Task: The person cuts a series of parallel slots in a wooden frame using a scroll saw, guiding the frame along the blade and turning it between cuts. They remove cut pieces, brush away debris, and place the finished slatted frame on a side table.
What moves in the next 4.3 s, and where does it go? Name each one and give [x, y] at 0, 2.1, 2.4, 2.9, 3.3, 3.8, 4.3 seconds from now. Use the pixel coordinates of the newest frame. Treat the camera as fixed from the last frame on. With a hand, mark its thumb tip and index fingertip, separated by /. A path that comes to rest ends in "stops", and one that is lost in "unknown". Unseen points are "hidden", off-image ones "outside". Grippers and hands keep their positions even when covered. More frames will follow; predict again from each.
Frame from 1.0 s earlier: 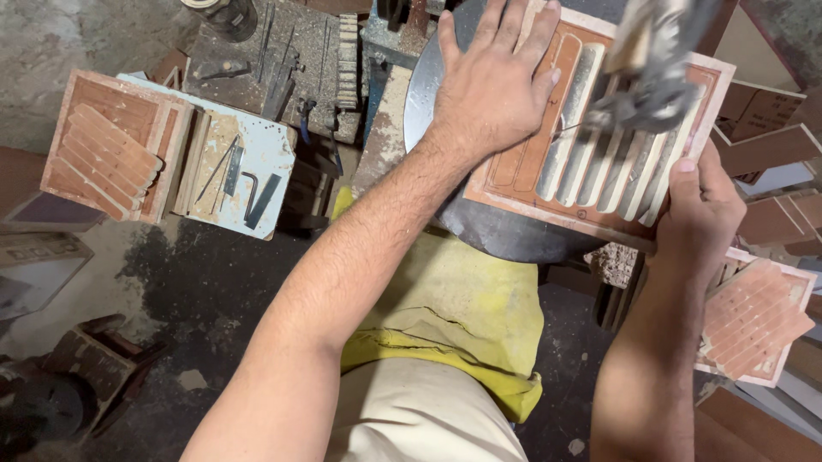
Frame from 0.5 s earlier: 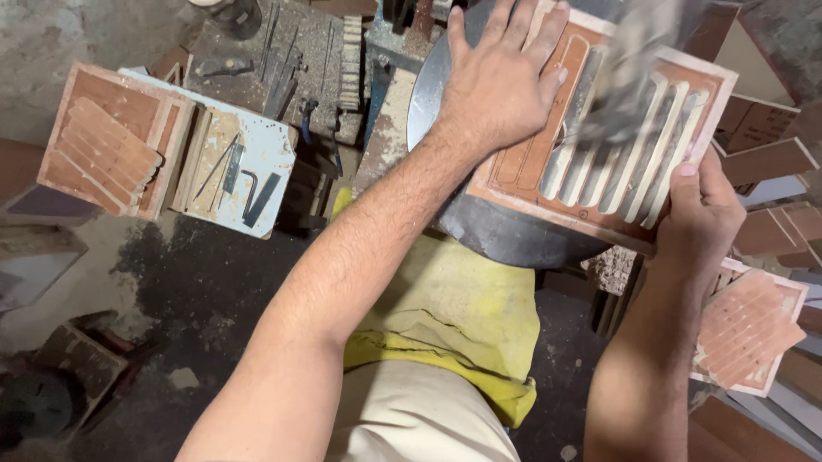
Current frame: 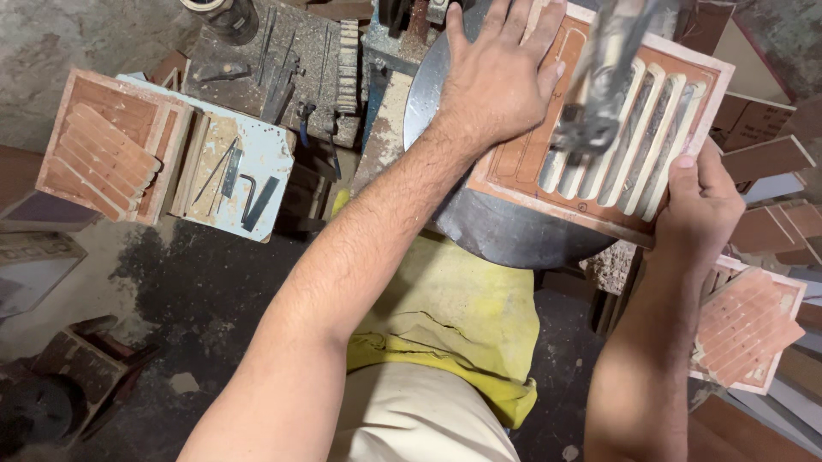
slotted wooden frame: [600, 115] [604, 104] [606, 108] [605, 103] [601, 91] [595, 77] [584, 59]
left hand: [551, 66]/outside [554, 48]/[557, 18] [557, 52]/[568, 14] [554, 42]/[547, 24] unknown
right hand: [687, 155]/[688, 123] [699, 152]/[715, 144] [521, 227]/[572, 188] [500, 225]/[559, 181] [502, 220]/[562, 176] [509, 208]/[569, 162] [496, 183]/[576, 144]

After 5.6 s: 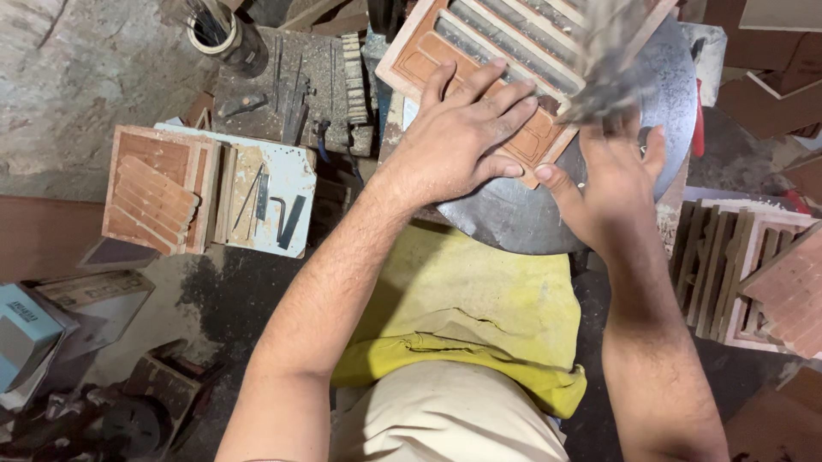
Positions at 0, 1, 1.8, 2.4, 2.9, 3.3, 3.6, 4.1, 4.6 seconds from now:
slotted wooden frame: [529, 45] [511, 47] [484, 60] [443, 84] [452, 123] [464, 164] [467, 176] [482, 182] [485, 177]
left hand: [517, 180]/[531, 103] [511, 182]/[526, 95] [511, 189]/[519, 103] [518, 197]/[503, 121] [520, 143]/[549, 87] [533, 156]/[544, 91] [534, 153]/[537, 90] [542, 152]/[535, 91] [545, 147]/[538, 84]
right hand: [537, 174]/[575, 110] [543, 156]/[571, 100] [559, 151]/[564, 102] [561, 136]/[558, 123] [581, 135]/[574, 104] [599, 131]/[605, 115] [595, 125]/[594, 100] [603, 117]/[603, 87] [603, 113]/[640, 53]

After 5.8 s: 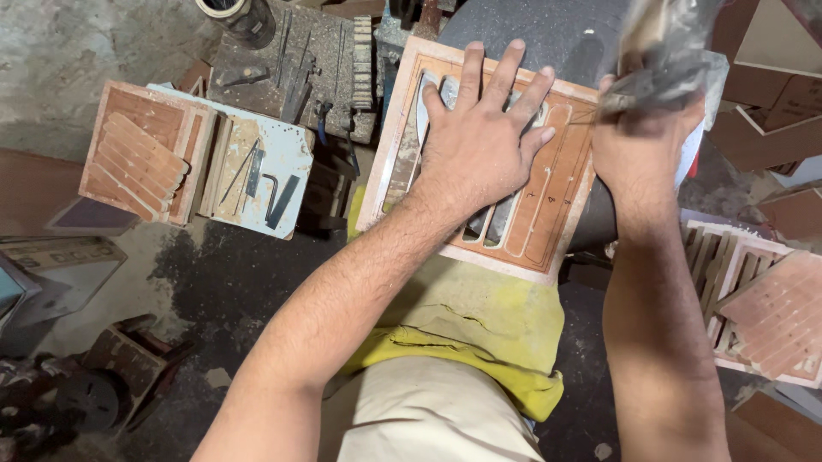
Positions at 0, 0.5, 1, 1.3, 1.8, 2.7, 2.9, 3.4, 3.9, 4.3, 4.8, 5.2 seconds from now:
slotted wooden frame: [482, 157] [483, 154] [484, 151] [487, 149] [486, 147] [486, 146] [486, 146] [484, 147] [486, 142] [487, 136] [489, 133] [479, 144]
left hand: [544, 133]/[543, 73] [548, 133]/[548, 72] [551, 133]/[552, 70] [551, 131]/[551, 70] [551, 130]/[552, 66] [550, 129]/[549, 67] [550, 128]/[549, 67] [548, 129]/[550, 67] [552, 127]/[554, 63] [552, 124]/[557, 61] [554, 122]/[558, 58] [548, 135]/[554, 70]
right hand: [602, 108]/[621, 78] [603, 110]/[644, 70] [608, 98]/[661, 53] [604, 91]/[660, 46] [677, 70]/[665, 50] [705, 75]/[674, 31] [652, 70]/[671, 35] [694, 61]/[679, 38] [702, 67]/[682, 38] [647, 67]/[667, 48] [620, 80]/[668, 34] [643, 86]/[674, 53]

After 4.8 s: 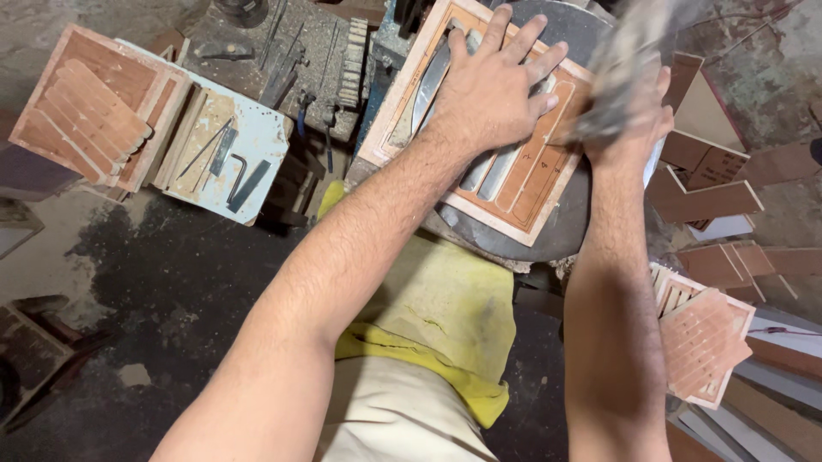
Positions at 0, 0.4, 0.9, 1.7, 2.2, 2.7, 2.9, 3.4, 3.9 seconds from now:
slotted wooden frame: [482, 115] [473, 124] [469, 138] [465, 127] [473, 128] [476, 106] [476, 107] [479, 100] [498, 111]
left hand: [548, 103]/[556, 46] [541, 114]/[552, 56] [529, 130]/[538, 75] [524, 114]/[532, 61] [478, 101]/[468, 26] [379, 119]/[386, 121] [385, 111]/[394, 111] [373, 96]/[395, 99] [503, 213]/[503, 193]
right hand: [600, 82]/[641, 50] [619, 89]/[644, 65] [670, 138]/[685, 134] [638, 143]/[634, 137] [469, 237]/[506, 193] [482, 233]/[504, 186] [487, 231]/[505, 186] [497, 227]/[500, 199] [505, 228]/[513, 209]

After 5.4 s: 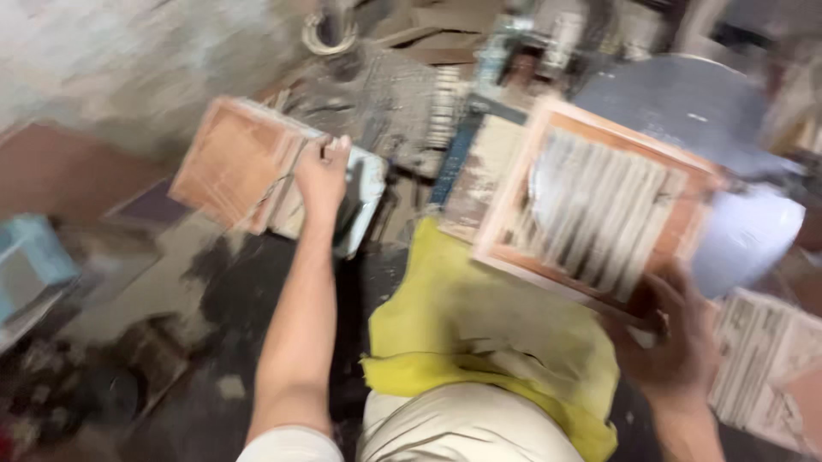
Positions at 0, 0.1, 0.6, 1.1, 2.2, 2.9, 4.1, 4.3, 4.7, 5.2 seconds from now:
slotted wooden frame: [601, 208] [586, 210] [565, 193] [567, 202] [582, 201] [580, 202] [595, 164] [591, 162] [578, 159] [560, 168]
left hand: [351, 140]/[331, 135] [408, 166]/[395, 143] [488, 172]/[493, 131] [482, 190]/[480, 150] [683, 186]/[672, 175] [657, 197]/[656, 170] [473, 181]/[489, 192] [469, 178]/[485, 189] [467, 179]/[480, 188] [474, 179]/[463, 166]
right hand: [604, 317]/[651, 284] [587, 318]/[637, 288] [641, 219]/[673, 174] [627, 342]/[636, 301] [798, 250]/outside [782, 162]/[812, 132] [745, 195]/[682, 171] [730, 194]/[689, 170] [715, 195]/[677, 176] [758, 173]/[762, 164]

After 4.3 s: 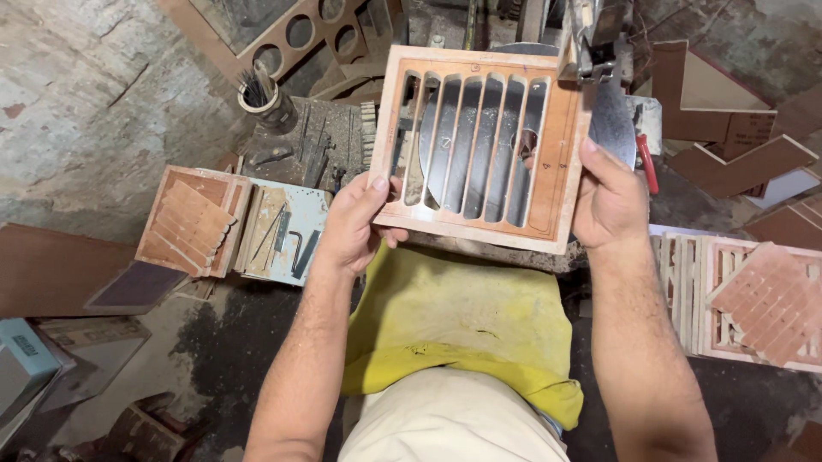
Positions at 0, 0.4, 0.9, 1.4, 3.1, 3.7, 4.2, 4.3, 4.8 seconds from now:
slotted wooden frame: [482, 145] [471, 145] [467, 159] [463, 158] [464, 156] stops
left hand: [378, 179]/[397, 186] [376, 179]/[393, 187] [392, 182]/[384, 176] [570, 144]/[564, 94] [513, 154]/[517, 117] [507, 159]/[516, 124] [513, 163]/[520, 124] stops
right hand: [589, 141]/[558, 132] [580, 146]/[552, 139] [610, 122]/[613, 114] [612, 2]/[618, 13] unknown

